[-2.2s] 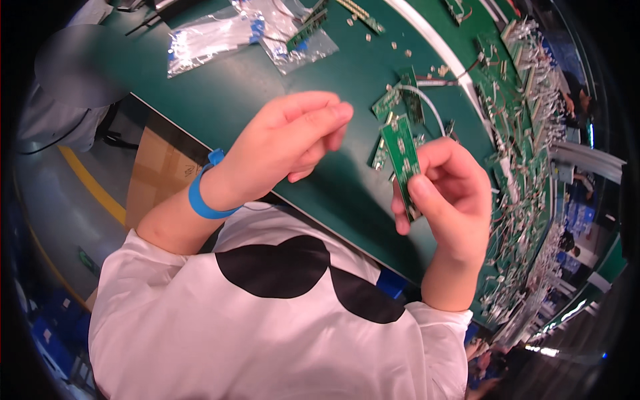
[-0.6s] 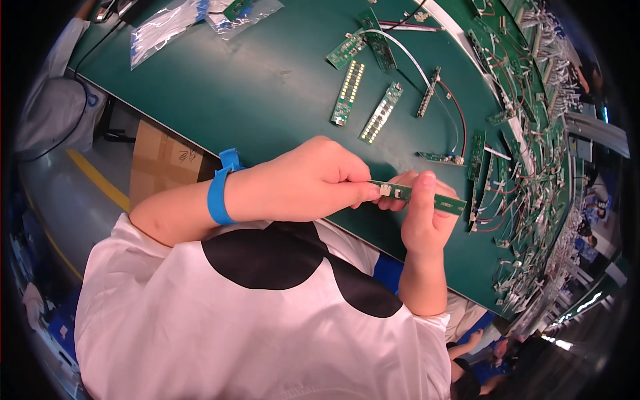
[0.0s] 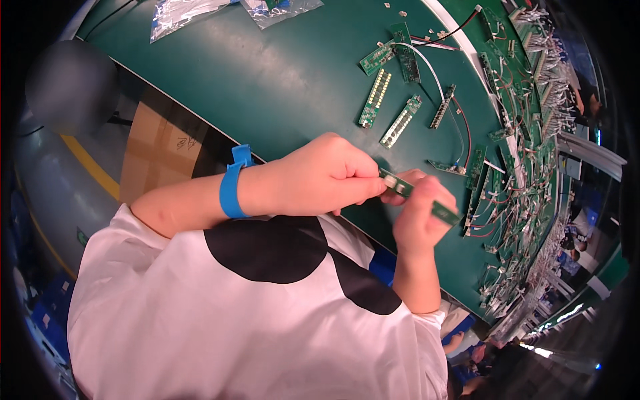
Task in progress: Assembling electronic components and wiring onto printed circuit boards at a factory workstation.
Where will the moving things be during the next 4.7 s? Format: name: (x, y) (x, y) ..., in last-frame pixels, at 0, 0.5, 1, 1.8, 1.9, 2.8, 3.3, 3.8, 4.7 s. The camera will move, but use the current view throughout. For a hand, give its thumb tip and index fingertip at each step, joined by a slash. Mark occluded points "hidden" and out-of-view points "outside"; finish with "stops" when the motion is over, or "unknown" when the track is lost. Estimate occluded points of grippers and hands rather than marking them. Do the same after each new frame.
narrow green circuit board: (418, 197) (382, 130) (383, 79) stops
wired pair of green circuit boards: outside outside outside (361, 38) (379, 44) (404, 72) (397, 90) (429, 150) (430, 200)
small green circuit board scraps: hidden (302, 120) (254, 92) hidden hidden hidden hidden hidden hidden
left hand: (383, 187)/(355, 203) (311, 109)/(332, 120) (278, 60)/(267, 100) (304, 48)/(318, 82) (307, 51)/(320, 88) (326, 73)/(336, 109) (324, 72)/(338, 95) (399, 146)/(403, 170) (449, 187)/(406, 202)
right hand: (419, 174)/(395, 195) (362, 82)/(382, 113) outside (442, 70)/(409, 44) (468, 75)/(420, 44) (487, 94)/(433, 35) (496, 95)/(448, 43) (528, 138)/(492, 88) (426, 186)/(420, 155)

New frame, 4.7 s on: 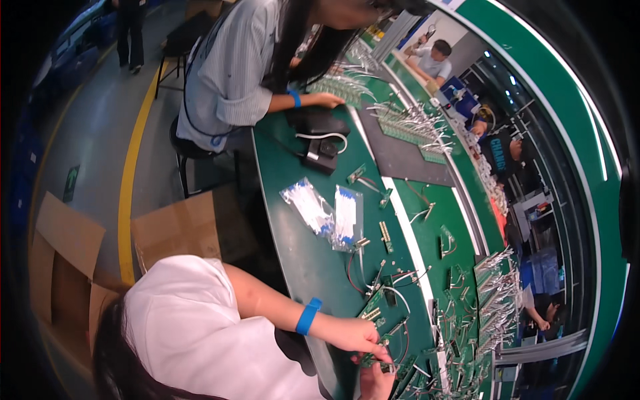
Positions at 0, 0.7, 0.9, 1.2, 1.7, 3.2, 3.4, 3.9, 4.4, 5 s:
wired pair of green circuit boards: (376, 362) (370, 366) (374, 369) (362, 370) (369, 364) (350, 372) (343, 368) (332, 366) (320, 370) (336, 301)
left hand: (389, 353)/(362, 360) (357, 356)/(339, 361) (365, 353)/(347, 358) (351, 358)/(337, 357) (358, 346)/(342, 351) (348, 352)/(332, 348) (338, 351)/(325, 344) (328, 353)/(315, 346) (322, 357)/(310, 350) (321, 278)/(330, 279)
right hand: (373, 362)/(375, 347) (365, 366)/(359, 365) (365, 369)/(360, 366) (360, 361)/(355, 365) (352, 364)/(345, 362) (345, 355)/(337, 360) (339, 357)/(333, 362) (330, 358)/(322, 364) (322, 361)/(313, 368) (339, 303)/(350, 299)

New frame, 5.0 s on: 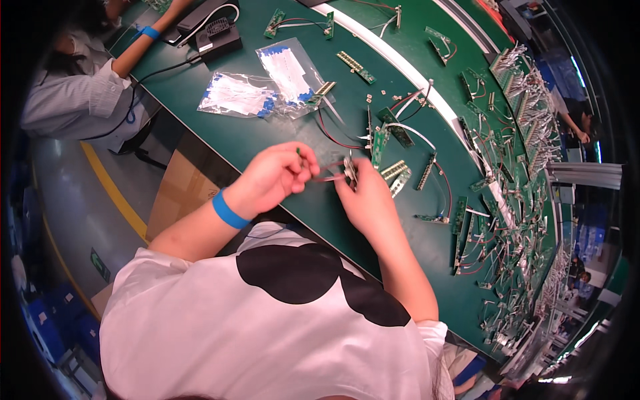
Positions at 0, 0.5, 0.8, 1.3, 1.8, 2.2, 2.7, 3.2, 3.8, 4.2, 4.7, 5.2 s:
wired pair of green circuit boards: (342, 173) (352, 152) (343, 155) stops
wired pair of green LED circuit boards: (328, 106) (328, 106) (323, 94) (373, 89) (429, 114) (446, 145) (440, 203) (439, 248) (422, 297) (441, 281) (461, 317) (424, 385)
small green circuit board scraps: (300, 153) (279, 128) (277, 127) (273, 126) hidden hidden hidden hidden hidden hidden (419, 263) hidden
left hand: (298, 168)/(309, 162) (285, 113)/(301, 115) (280, 122)/(295, 111) (280, 104)/(272, 127) (322, 106)/(312, 135) (392, 176)/(395, 174) (400, 224)/(411, 227) (403, 276)/(405, 274) (378, 317)/(378, 318) (406, 258)/(401, 269) (422, 255)/(423, 261) (405, 342)/(403, 348)
right hand: (341, 180)/(353, 166) (353, 177)/(375, 122) (320, 97)/(349, 95) (372, 99)/(373, 92) (436, 117)/(436, 110) (467, 146)/(447, 139) (452, 191)/(433, 198) (447, 226)/(426, 249) (428, 281)/(409, 301) (469, 258)/(452, 277) (480, 306)/(469, 310) (445, 388)/(437, 388)

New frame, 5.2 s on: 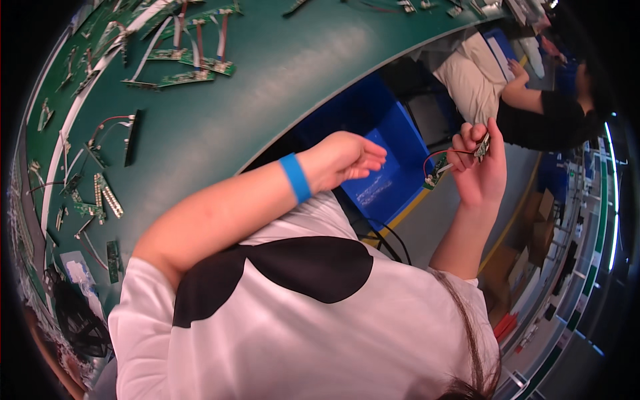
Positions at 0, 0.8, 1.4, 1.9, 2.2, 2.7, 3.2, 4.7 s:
wired pair of green circuit boards: (100, 248) (100, 248) (100, 248) (100, 248) (100, 248) (100, 248) (108, 241) (102, 215)
wired pair of green LED circuit boards: (460, 160) (456, 180) (451, 157) (387, 3) (331, 17) outside (107, 139) hidden
left hand: (369, 152)/(382, 155) (404, 124)/(401, 104) (434, 147)/(444, 136) (571, 372)/(589, 221) outside (150, 217)/(136, 186) (95, 244)/(92, 245) (70, 218)/(88, 200)
right hand: (492, 123)/(480, 141) (478, 151)/(467, 160) (472, 122)/(456, 131) outside/(374, 8) (315, 45)/(337, 40) (334, 9)/outside (119, 197)/(105, 195) (69, 226)/(96, 240)

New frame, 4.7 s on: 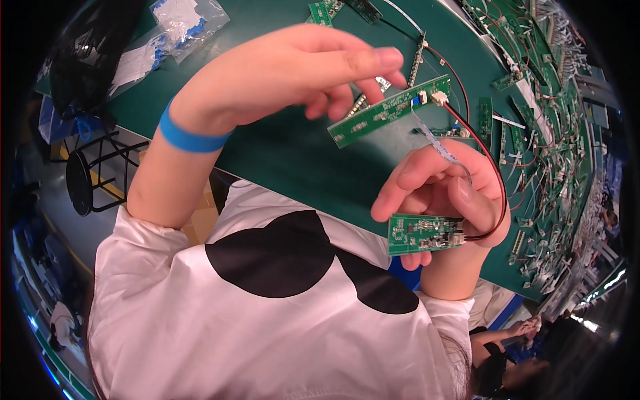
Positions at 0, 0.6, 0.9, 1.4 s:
wired pair of green circuit boards: (420, 168) (436, 175) (435, 165) (423, 163)
left hand: (382, 51)/(386, 73) (424, 95)/(422, 134) (394, 73)/(411, 106) (341, 34)/(373, 58)
right hand: (469, 168)/(401, 178) (521, 163)/(433, 142) (537, 139)/(435, 107) (581, 178)/(436, 106)

